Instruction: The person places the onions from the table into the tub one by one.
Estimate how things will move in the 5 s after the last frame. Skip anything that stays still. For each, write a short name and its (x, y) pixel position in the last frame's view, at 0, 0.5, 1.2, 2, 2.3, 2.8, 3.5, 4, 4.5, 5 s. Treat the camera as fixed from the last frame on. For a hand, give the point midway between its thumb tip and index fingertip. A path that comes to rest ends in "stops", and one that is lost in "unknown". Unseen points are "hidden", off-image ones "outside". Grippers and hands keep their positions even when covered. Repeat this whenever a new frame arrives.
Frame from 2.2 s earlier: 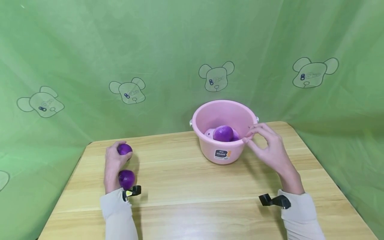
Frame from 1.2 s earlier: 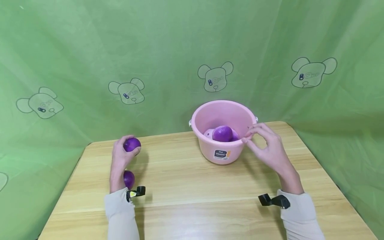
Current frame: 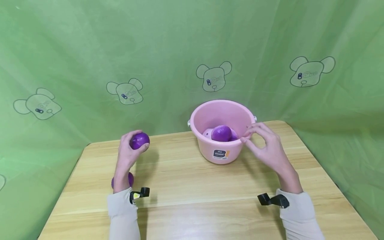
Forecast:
purple onion: (140, 141) (147, 140) (152, 134) (159, 131) (161, 132) (168, 131) (174, 128) (179, 126) (185, 123) (190, 121)
left hand: (155, 138) (163, 136) (167, 131) (174, 129) (175, 129) (183, 129) (189, 125) (194, 123) (200, 121) (205, 120)

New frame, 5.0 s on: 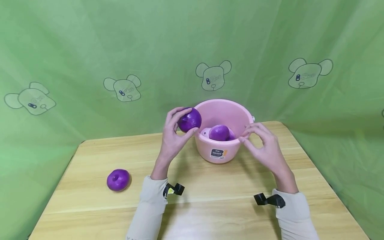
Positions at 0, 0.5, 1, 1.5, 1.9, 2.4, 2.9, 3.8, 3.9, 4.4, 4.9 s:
purple onion: (190, 120) (196, 119) (203, 120) (208, 122) (208, 133) stops
left hand: (204, 119) (211, 119) (218, 120) (224, 122) (222, 125) (215, 129) (207, 133) (198, 140) (198, 142) (192, 145) (189, 149)

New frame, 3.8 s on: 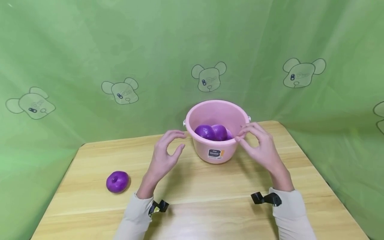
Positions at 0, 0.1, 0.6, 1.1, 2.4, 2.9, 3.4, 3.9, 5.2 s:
left hand: (195, 140) (194, 142) (189, 145) (186, 149) (164, 151) (154, 153) (148, 155) (145, 160) (138, 173)

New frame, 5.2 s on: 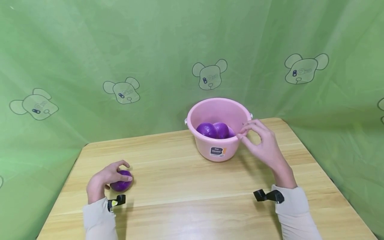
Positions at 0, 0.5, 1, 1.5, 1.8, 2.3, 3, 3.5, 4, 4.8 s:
purple onion: (121, 181) (123, 178) (125, 170) (126, 164) (126, 161) (128, 157) (133, 155) (135, 154) (138, 149) (147, 138)
left hand: (141, 172) (144, 173) (146, 165) (144, 159) (145, 156) (145, 153) (150, 150) (152, 149) (156, 145) (165, 135)

